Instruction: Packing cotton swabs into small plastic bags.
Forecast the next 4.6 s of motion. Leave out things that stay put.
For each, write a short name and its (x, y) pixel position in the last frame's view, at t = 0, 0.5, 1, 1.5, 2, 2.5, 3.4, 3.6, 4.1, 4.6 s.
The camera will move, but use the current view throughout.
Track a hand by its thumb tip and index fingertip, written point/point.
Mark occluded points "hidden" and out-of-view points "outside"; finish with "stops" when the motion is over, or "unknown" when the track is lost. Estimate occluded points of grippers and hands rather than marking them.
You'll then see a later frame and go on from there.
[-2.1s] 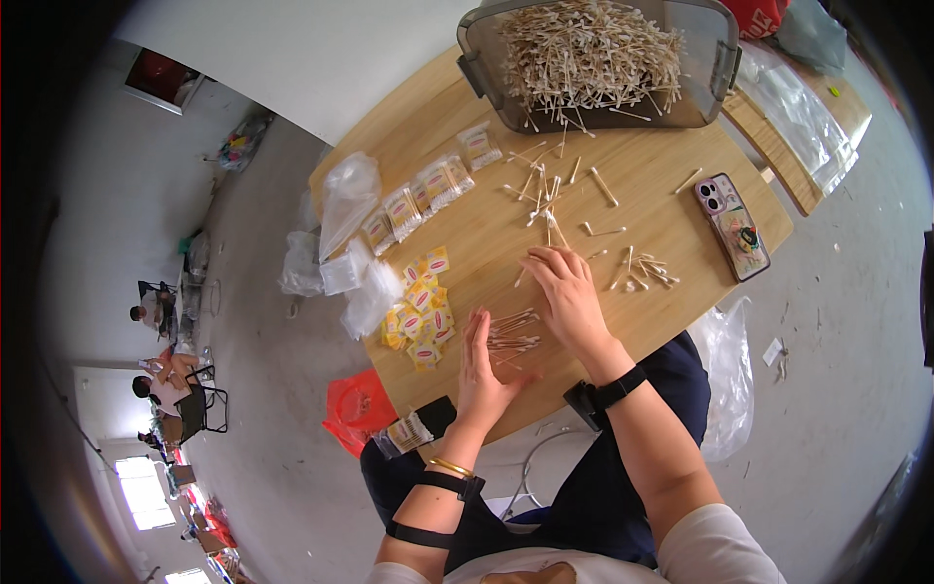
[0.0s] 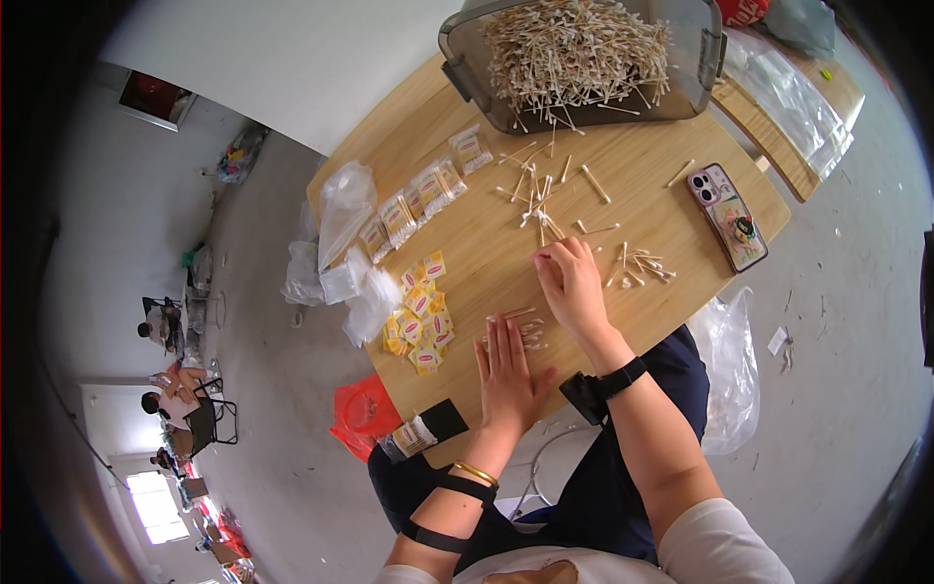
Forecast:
left hand: (554, 367)/(507, 321) (554, 381)/(510, 338) (555, 360)/(504, 318) (557, 366)/(505, 325) (557, 346)/(507, 301) (554, 348)/(504, 306) (539, 369)/(498, 327) (539, 371)/(498, 332) (549, 376)/(505, 331) unknown

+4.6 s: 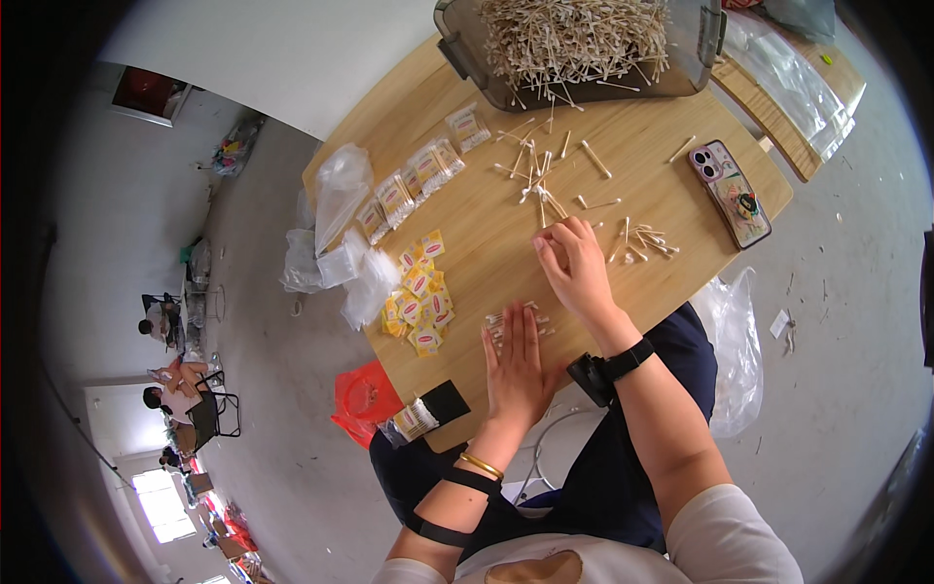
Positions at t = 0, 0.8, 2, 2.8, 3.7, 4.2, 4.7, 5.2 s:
right hand: (541, 242)/(542, 240) (546, 239)/(550, 237) (535, 352)/(537, 284) (540, 350)/(542, 281) (562, 323)/(560, 274) (560, 324)/(558, 274) (558, 325)/(559, 274) (561, 323)/(555, 285)

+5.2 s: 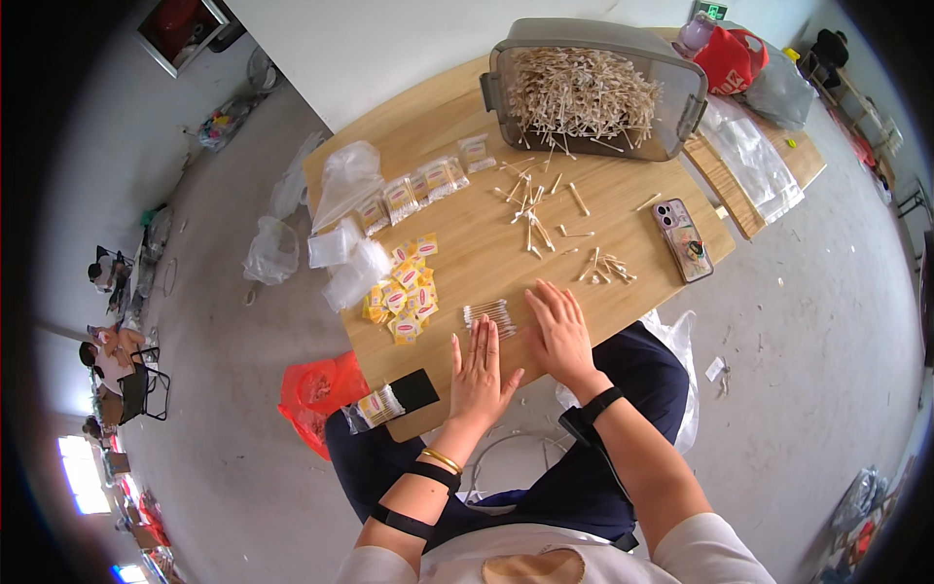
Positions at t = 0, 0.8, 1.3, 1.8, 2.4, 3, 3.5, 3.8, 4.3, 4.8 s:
single cotton swab: hidden (502, 334) (497, 388) (473, 447) (486, 441) (494, 397) (500, 332) hidden hidden hidden
left hand: (522, 371)/(491, 323) (505, 378)/(476, 339) (467, 396)/(471, 401) (464, 453)/(451, 457) (468, 451)/(455, 455) (486, 413)/(475, 398) (484, 388)/(472, 364) (491, 370)/(475, 332) (498, 347)/(475, 294) (486, 343)/(464, 306)
right hand: (531, 329)/(530, 295) (523, 330)/(527, 324) (522, 388)/(522, 375) (499, 448)/(501, 436) (496, 452)/(498, 438) (510, 400)/(511, 391) (513, 340)/(518, 327) (521, 350)/(524, 340) (545, 329)/(545, 322) (495, 359)/(501, 307)

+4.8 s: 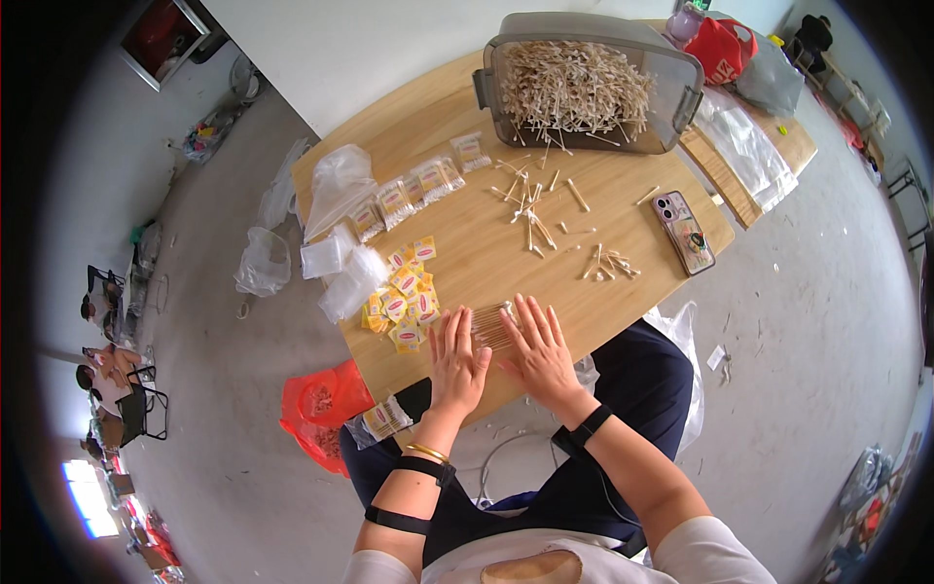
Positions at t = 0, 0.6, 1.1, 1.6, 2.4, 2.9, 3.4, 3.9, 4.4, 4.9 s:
bunch of cotton swabs: (490, 327) (490, 328) (496, 330) (504, 330) (489, 337) (488, 341) (472, 366) (460, 373) (421, 397) (412, 402)
small labeled plastic bag: (381, 420) (381, 420) (381, 420) (381, 420) (381, 420) (381, 420) (381, 420) (384, 417) (398, 409) (395, 410)
left hand: (492, 348)/(466, 311) (503, 350)/(481, 314) (503, 351)/(483, 316) (510, 353)/(488, 318) unknown
right hand: (501, 363)/(504, 310) (510, 319)/(502, 304) (516, 314)/(501, 300) (518, 344)/(517, 302) (496, 359)/(500, 308) (484, 367)/(491, 310) (468, 386)/(464, 341) (461, 397)/(458, 343) (436, 406)/(422, 367) (411, 430)/(404, 378)

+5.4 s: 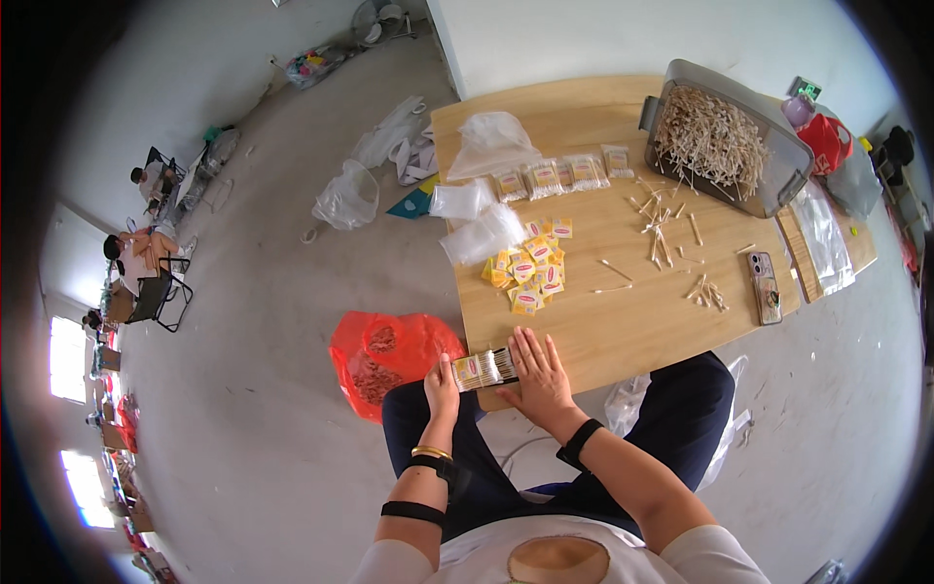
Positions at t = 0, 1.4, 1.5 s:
left hand: (443, 353)/(451, 373) (480, 366)/(474, 365) (480, 366)/(475, 365)
right hand: (497, 390)/(514, 337) (500, 369)/(491, 359) (508, 366)/(501, 353)

